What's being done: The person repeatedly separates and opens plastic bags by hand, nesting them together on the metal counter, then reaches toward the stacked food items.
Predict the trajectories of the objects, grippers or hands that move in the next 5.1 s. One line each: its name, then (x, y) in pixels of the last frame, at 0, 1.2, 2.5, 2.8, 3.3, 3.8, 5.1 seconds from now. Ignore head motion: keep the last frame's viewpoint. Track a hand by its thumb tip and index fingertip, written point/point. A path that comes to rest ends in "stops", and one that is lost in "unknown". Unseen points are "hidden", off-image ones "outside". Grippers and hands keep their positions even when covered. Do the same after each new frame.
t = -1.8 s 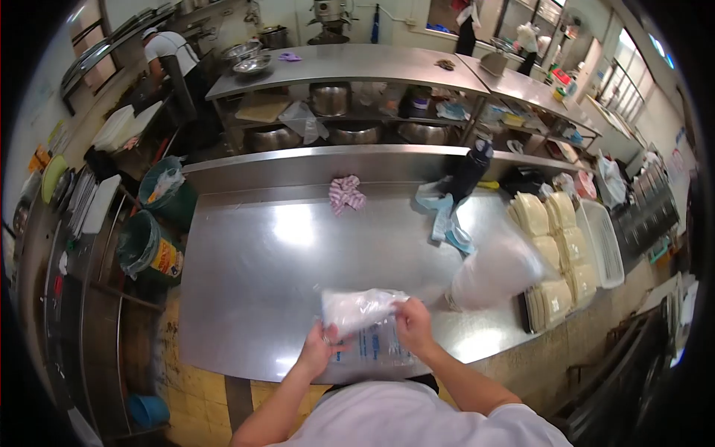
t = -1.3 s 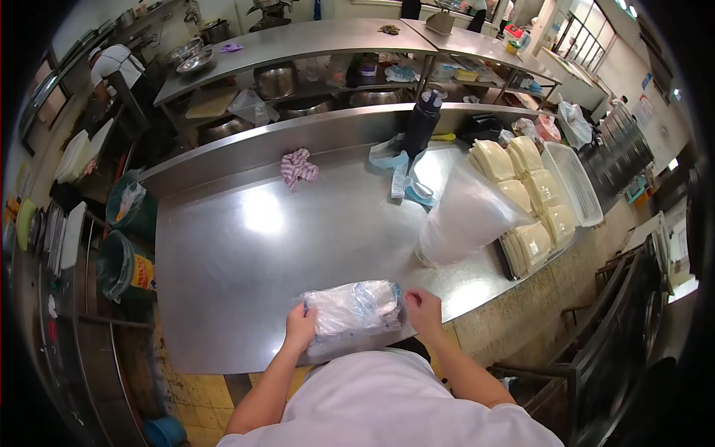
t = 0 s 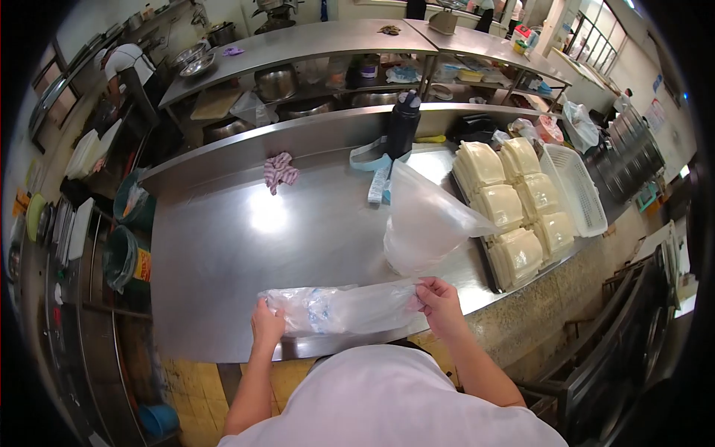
clear packet of plastic bags: (304, 311) (333, 313) (333, 313) (333, 313) (333, 313) (333, 313) (296, 308)
translucent plastic bag: (380, 306) (403, 315) (444, 332) (466, 282) (417, 227) (427, 231) (434, 227)
left hand: (278, 307)/(262, 296) (402, 282)/(391, 286) (439, 303)/(422, 306) (414, 264)/(425, 262) (399, 209)/(405, 217) (388, 238)/(395, 226) (320, 312)/(312, 285)
right hand: (420, 287)/(415, 283) (398, 340)/(423, 275) (460, 284)/(453, 294) (526, 243)/(520, 257) (447, 225)/(444, 228) (430, 266)/(441, 226) (351, 294)/(355, 294)

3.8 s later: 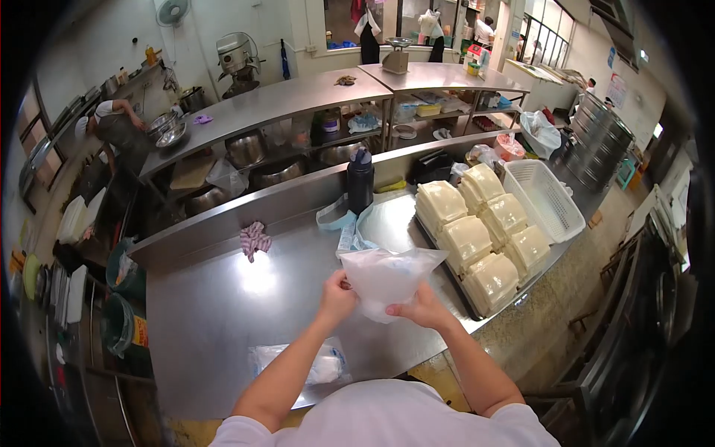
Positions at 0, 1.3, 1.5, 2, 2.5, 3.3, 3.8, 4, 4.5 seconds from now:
clear packet of plastic bags: (306, 364) (279, 364) (292, 363) (298, 363) (296, 361) (294, 367) stops
translucent plastic bag with blue print: hidden hidden hidden hidden (352, 367) (381, 360) (381, 366) (383, 359) (400, 356)
left hand: (353, 292)/(358, 281) (304, 365)/(294, 342) (314, 370)/(299, 343) (332, 369)/(316, 339) (348, 365)/(339, 338) (374, 332)/(376, 331) (380, 340)/(370, 342) (391, 341)/(384, 344) (389, 337)/(380, 345)
right hand: (388, 314)/(395, 276) (332, 346)/(336, 345) (347, 350)/(350, 349) (360, 352)/(356, 351) (354, 355)/(356, 351) (386, 345)/(387, 335) (390, 326)/(389, 334) (398, 323)/(396, 330) (420, 325)/(413, 325)

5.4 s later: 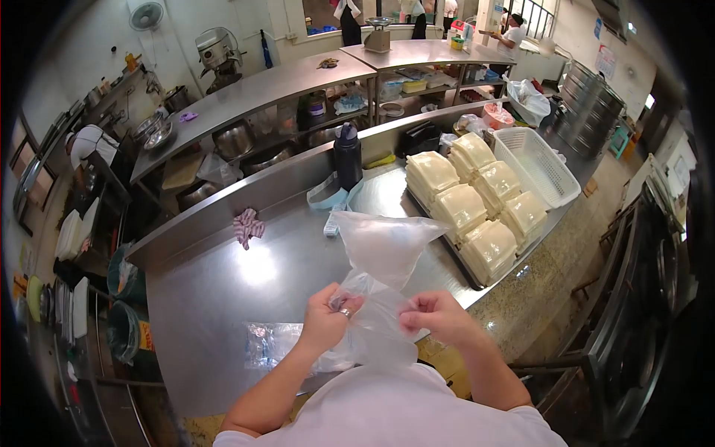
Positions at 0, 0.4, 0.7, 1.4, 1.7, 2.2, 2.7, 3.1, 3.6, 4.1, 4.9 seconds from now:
translucent plastic bag with blue print: (377, 322) (378, 321) (402, 334) (406, 328) (410, 318) (382, 267) (388, 247) (397, 252) (394, 251) stops
left hand: (361, 301)/(358, 298) (359, 300)/(360, 305) (366, 325)/(372, 327) (406, 312)/(407, 294) (388, 306)/(395, 310) (350, 218)/(358, 228) (355, 256)/(358, 247) (355, 259)/(357, 243) (358, 268)/(359, 242) (339, 295)/(336, 281) (337, 360)/(333, 356)
right hand: (402, 317)/(400, 313) (417, 292)/(415, 304) (420, 293)/(424, 315) (421, 293)/(420, 298) (443, 269)/(438, 277) (407, 216)/(413, 223) (404, 265)/(405, 223) (399, 276)/(409, 234) (385, 279)/(390, 248) (385, 323)/(393, 309) (343, 334)/(347, 331)

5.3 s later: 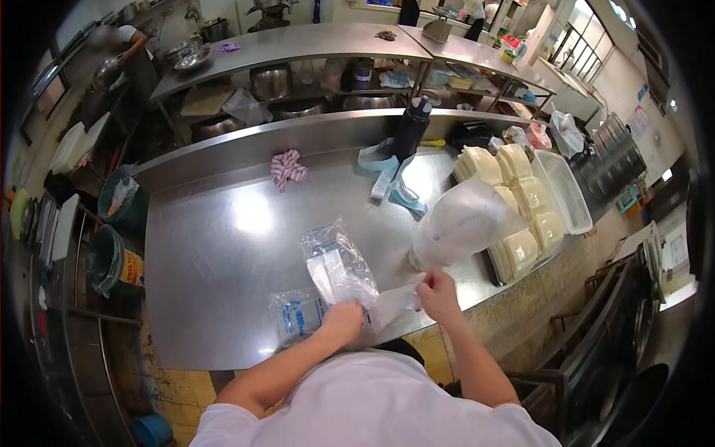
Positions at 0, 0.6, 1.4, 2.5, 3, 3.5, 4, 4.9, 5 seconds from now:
clear packet of plastic bags: (338, 268) (359, 266) stops
stack of nested translucent bags: (460, 223) (460, 223) (460, 223) (460, 223) (460, 223) (460, 223) (460, 216) (502, 215) (502, 215)
translucent plastic bag with blue print: (393, 306) (454, 293) (459, 289) (519, 308) (530, 239) (460, 220) (465, 216) (481, 217) (481, 217)
translucent plastic bag with blue print: hidden hidden hidden hidden hidden (446, 285) (440, 293) (474, 299) (464, 300)
left hand: (359, 323)/(355, 316) (444, 289)/(438, 281) (428, 254)/(426, 258) (492, 278)/(476, 290) (499, 173)/(500, 189) (432, 216)/(438, 220) (424, 231)/(428, 228) (461, 271)/(448, 232) (466, 274)/(452, 237)
right hand: (421, 286)/(423, 290) (452, 275)/(446, 255) (486, 268)/(483, 268) (519, 261)/(505, 290) (546, 199)/(542, 208) (481, 222)/(479, 222) (469, 248)/(480, 212) (457, 289)/(451, 283) (451, 289)/(446, 289)

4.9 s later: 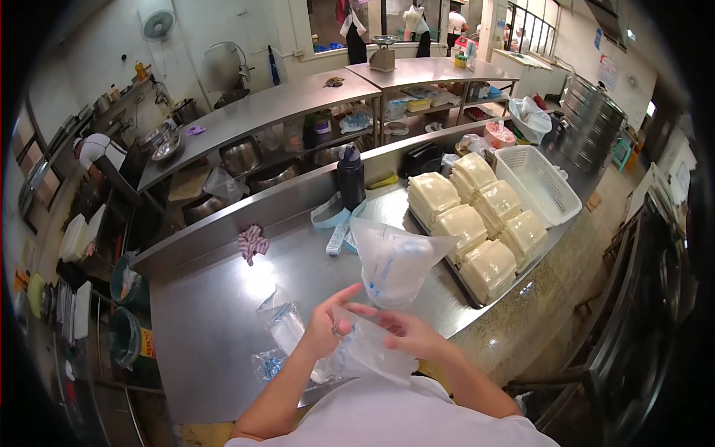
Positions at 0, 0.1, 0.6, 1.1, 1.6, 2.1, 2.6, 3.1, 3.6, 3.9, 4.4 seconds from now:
stack of nested translucent bags: (394, 263) (394, 263) (394, 263) (394, 263) (394, 263) (403, 251) (402, 249) (401, 261) stops
translucent plastic bag with blue print: (371, 351) (371, 350) (369, 349) (399, 334) (389, 293) (401, 255) (401, 249) (401, 261) stops
translucent plastic bag with blue print: hidden hidden hidden hidden hidden (371, 326) (377, 320) (371, 342) (375, 350) (406, 349) (416, 345)
left hand: (350, 327)/(358, 286) (358, 328)/(359, 290) (374, 327)/(350, 337) (377, 291)/(377, 308) (364, 260)/(374, 257) (381, 277)/(375, 272) (382, 288)/(373, 254) (376, 322)/(370, 302) (376, 327)/(363, 335) (392, 322)/(395, 318) (392, 315)/(397, 322)
right hand: (382, 336)/(382, 330) (377, 336)/(377, 336) (393, 314)/(402, 321) (443, 290)/(439, 305) (416, 251)/(416, 257) (401, 282)/(408, 246) (391, 284)/(396, 256) (389, 332)/(392, 323) (395, 314)/(400, 328) (414, 301)/(411, 301) (457, 271)/(449, 289)

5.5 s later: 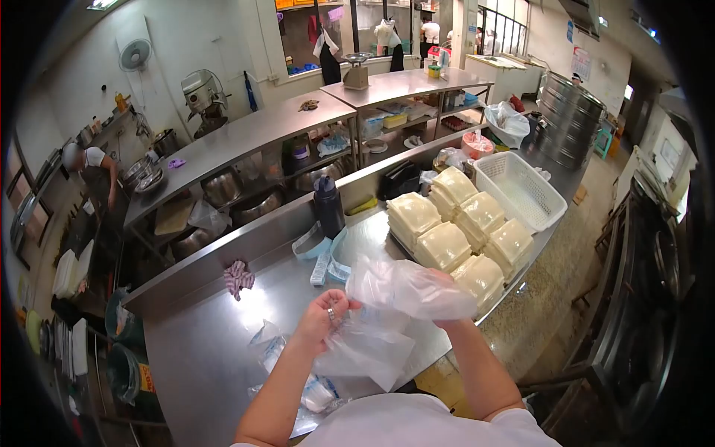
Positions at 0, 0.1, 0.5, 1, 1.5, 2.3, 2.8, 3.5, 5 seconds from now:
stack of nested translucent bags: (407, 291) (407, 290) (378, 282) (394, 296) (384, 295) (374, 292) (377, 291) (391, 297) (395, 297)
translucent plastic bag with blue print: (369, 346) (375, 341) (413, 344) (394, 314) (383, 293) (375, 294) (374, 292) (390, 297) (395, 297)
translucent plastic bag: hidden hidden hidden hidden (338, 347) (357, 352) (373, 344) (372, 360) (378, 383)
left hand: (344, 301)/(350, 296) (348, 298)/(352, 292) (347, 320)/(350, 318) (356, 302)/(359, 292) (325, 294)/(329, 294) (345, 295)/(349, 298) (350, 313)/(353, 315) (376, 318)/(374, 314) (383, 375)/(369, 381)
right hand: (421, 280)/(416, 275) (419, 278)/(415, 273) (415, 287)/(414, 285) (403, 286)/(405, 283) (414, 280)/(418, 262) (381, 305)/(398, 253) (374, 315)/(382, 281) (388, 322)/(388, 292) (400, 353)/(402, 363)

